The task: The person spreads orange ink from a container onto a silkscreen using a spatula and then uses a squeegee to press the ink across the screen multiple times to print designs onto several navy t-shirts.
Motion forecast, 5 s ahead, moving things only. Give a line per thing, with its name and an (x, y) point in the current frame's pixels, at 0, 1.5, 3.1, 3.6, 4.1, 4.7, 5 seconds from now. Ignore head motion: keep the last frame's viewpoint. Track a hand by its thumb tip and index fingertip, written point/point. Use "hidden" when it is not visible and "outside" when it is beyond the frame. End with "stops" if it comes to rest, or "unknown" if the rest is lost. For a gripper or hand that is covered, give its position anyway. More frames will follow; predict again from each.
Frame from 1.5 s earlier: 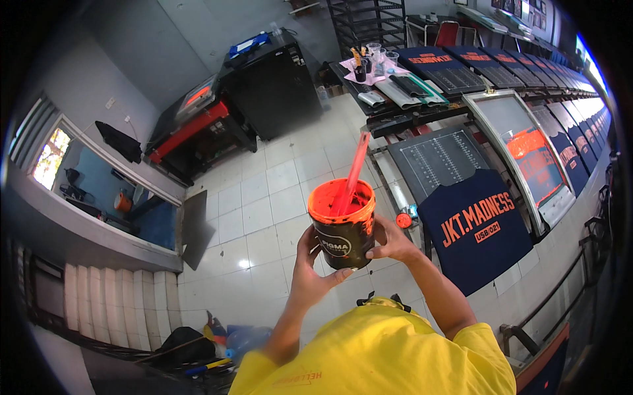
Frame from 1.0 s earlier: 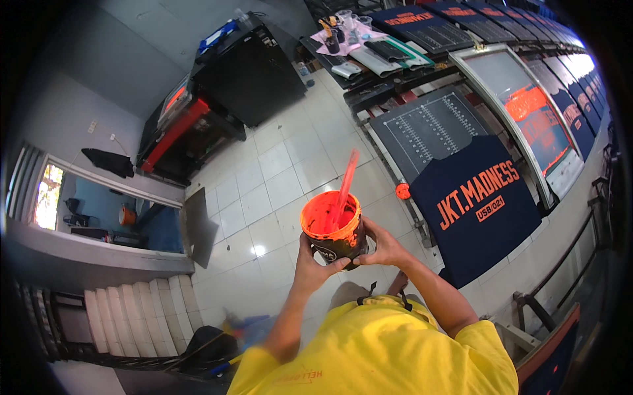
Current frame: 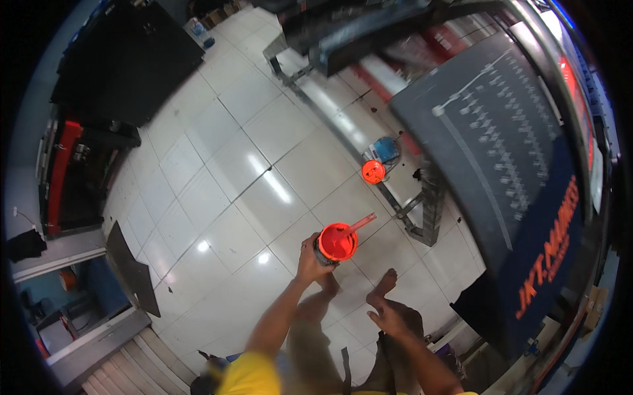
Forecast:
black tub of orange ink with red spatula: (335, 244) (377, 232) hidden hidden hidden hidden hidden
aluminium silkscreen frame: (572, 104) (572, 104) (572, 104) (572, 104) (572, 98) (552, 90) (559, 89)
long metal-handled squeegee: (597, 174) (597, 174) (597, 174) (597, 174) (585, 173) (571, 170) (575, 170)
left hand: (338, 264)/(323, 233) (278, 274)/(278, 272) (557, 299)/(561, 286) (572, 248)/(569, 232) (567, 197)/(559, 186) (560, 184)/(551, 183) (571, 183)/(563, 180)
right hand: (367, 316)/(374, 297) (333, 343)/(338, 340) (606, 262)/(607, 254) unknown

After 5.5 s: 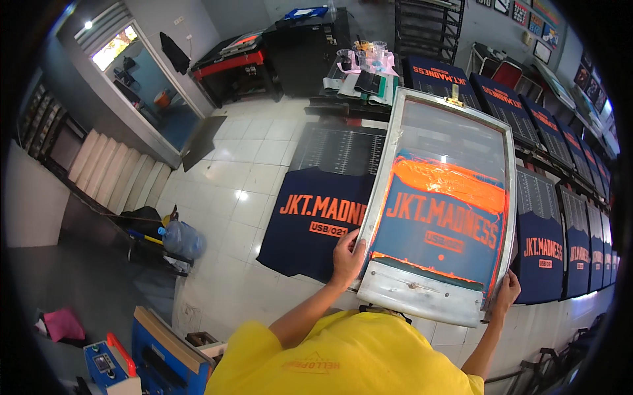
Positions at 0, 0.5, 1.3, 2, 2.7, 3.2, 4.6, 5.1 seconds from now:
aluminium silkscreen frame: (445, 197) (366, 198) (346, 204) stops
long metal-handled squeegee: (421, 294) (341, 288) (322, 286) (322, 277) (320, 279) (319, 277) (333, 194) (337, 185)
left hand: (362, 241)/(360, 231) (276, 238)/(277, 231) (262, 239)/(262, 234) (263, 232)/(263, 228) (260, 233)/(263, 227) (261, 230)/(263, 225) (312, 288)/(320, 296) (316, 293)/(317, 300)
right hand: (507, 275)/(507, 269) (443, 266)/(444, 260) (416, 265)/(416, 260) (415, 258)/(415, 253) (413, 258)/(415, 254) (410, 255)/(413, 251) (351, 205)/(350, 195) (352, 196)/(354, 187)

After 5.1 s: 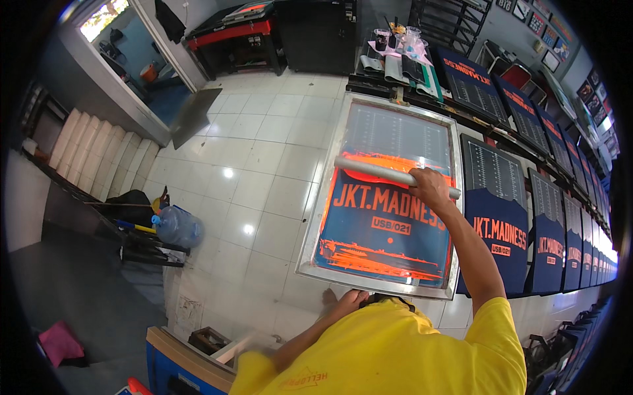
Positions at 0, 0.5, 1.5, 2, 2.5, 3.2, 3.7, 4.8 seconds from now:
long metal-handled squeegee: (398, 178) (395, 185) (395, 233) (400, 197) (399, 211) (394, 262) (390, 277) (382, 279)
left hand: (368, 291)/(364, 297) (367, 293)/(368, 297) (359, 295)/(361, 294) (355, 296)/(356, 299) (353, 293)/(353, 298) (358, 294)/(359, 301) (359, 292)/(361, 302) (283, 248)/(287, 248)
right hand: (411, 190)/(414, 181) (409, 197)/(410, 187) (414, 245)/(415, 236) (413, 205)/(414, 199) (410, 218)/(411, 215) (410, 272)/(411, 267) (406, 285)/(407, 278) (452, 266)/(455, 259)

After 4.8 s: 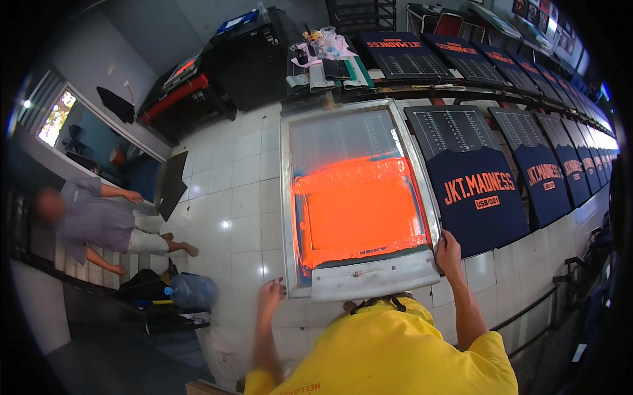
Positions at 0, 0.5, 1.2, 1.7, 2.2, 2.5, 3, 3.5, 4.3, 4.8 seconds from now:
long metal-handled squeegee: (376, 277) (377, 279) (376, 278) (372, 271) (375, 268) (369, 232) (362, 187) (364, 255) (353, 208) (349, 180)
left hand: (277, 280)/(282, 279) (286, 274)/(286, 273) (317, 297)/(313, 281) (315, 284)/(322, 270) (316, 277)/(322, 267) (311, 248)/(318, 237) (308, 201)/(313, 192) (304, 270)/(310, 259) (299, 221)/(305, 210) (290, 195)/(297, 192)
right hand: (441, 239)/(443, 231) (443, 236)/(442, 231) (432, 278)/(432, 259) (431, 265)/(428, 256) (432, 259)/(430, 255) (427, 225)/(423, 219) (413, 182)/(413, 174) (427, 249)/(421, 243) (412, 206)/(407, 197) (405, 177)/(405, 173)

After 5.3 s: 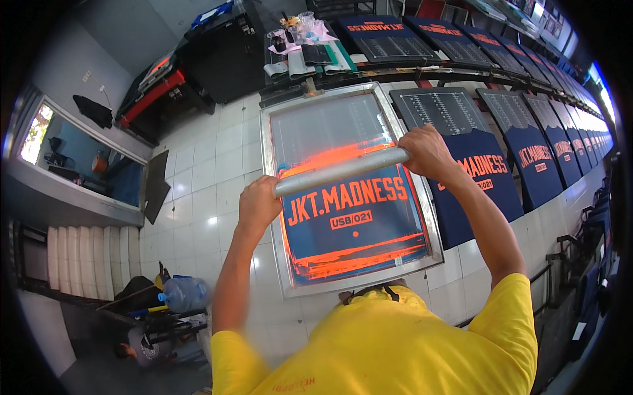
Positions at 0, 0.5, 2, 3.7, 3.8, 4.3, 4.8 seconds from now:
aluminium silkscreen frame: (342, 183) (342, 183) (340, 181) (404, 176) (411, 174) (466, 163) (461, 164)
long metal-handled squeegee: (341, 171) (361, 265) (359, 276) (430, 271) (435, 268) (487, 241) (483, 240)
left hand: (274, 195)/(279, 184) (299, 283)/(305, 269) (269, 267)/(273, 276) (334, 275)/(334, 275) (341, 274)/(340, 274) (423, 241)/(419, 241) (418, 241)/(412, 240)
right hand: (407, 158)/(406, 152) (424, 254)/(420, 246) (433, 226)/(430, 223) (485, 216)/(483, 211) (489, 214)/(486, 210) (526, 199)/(523, 197) (521, 196)/(518, 193)

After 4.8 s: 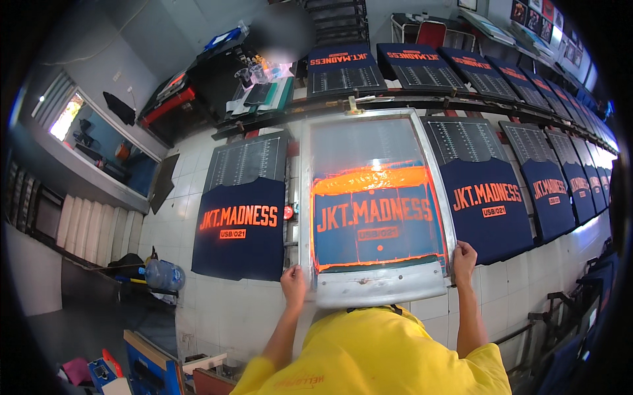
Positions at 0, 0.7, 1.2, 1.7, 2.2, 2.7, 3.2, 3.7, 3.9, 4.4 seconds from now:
long metal-handled squeegee: (381, 286) (376, 277) (375, 278) (373, 279) (370, 278) (370, 277) (375, 254) (376, 179) (375, 176) (374, 174)
left hand: (299, 267)/(299, 266) (295, 259)/(296, 259) (295, 256)/(296, 257) (295, 257)/(295, 259) (293, 253)/(292, 258) (354, 310)/(358, 317) (376, 289)/(382, 301) (374, 291)/(374, 308) stops
right hand: (459, 247)/(457, 242) (454, 239)/(453, 235) (454, 240)/(452, 237) (452, 241)/(451, 238) (450, 239)/(448, 236) (406, 293)/(397, 275) (405, 260)/(402, 249) (403, 188)/(401, 178) (400, 182)/(399, 173) (391, 179)/(389, 170)

